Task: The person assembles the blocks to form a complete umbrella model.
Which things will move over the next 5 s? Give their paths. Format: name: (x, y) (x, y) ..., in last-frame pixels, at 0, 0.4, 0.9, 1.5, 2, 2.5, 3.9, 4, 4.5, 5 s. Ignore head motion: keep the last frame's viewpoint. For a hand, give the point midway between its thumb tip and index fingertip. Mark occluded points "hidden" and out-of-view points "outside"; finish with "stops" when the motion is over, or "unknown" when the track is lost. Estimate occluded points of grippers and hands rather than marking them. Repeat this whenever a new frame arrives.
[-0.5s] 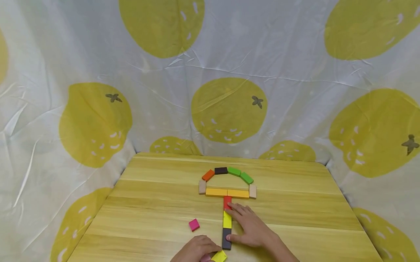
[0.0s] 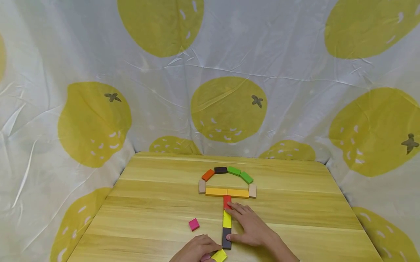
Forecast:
light pink rectangular block: (205, 257) (205, 257) (205, 257) (205, 255) (200, 251) stops
left hand: (217, 258) (216, 256) (216, 256) (213, 251) (202, 251) (195, 248) (198, 250) stops

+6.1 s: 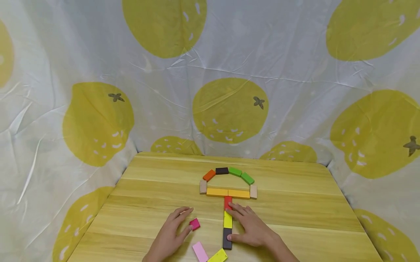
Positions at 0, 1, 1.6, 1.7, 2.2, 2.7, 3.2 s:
small magenta square block: (195, 224) (196, 226) (197, 230) (197, 231) (197, 234) stops
left hand: (189, 220) (192, 224) (193, 229) (193, 231) stops

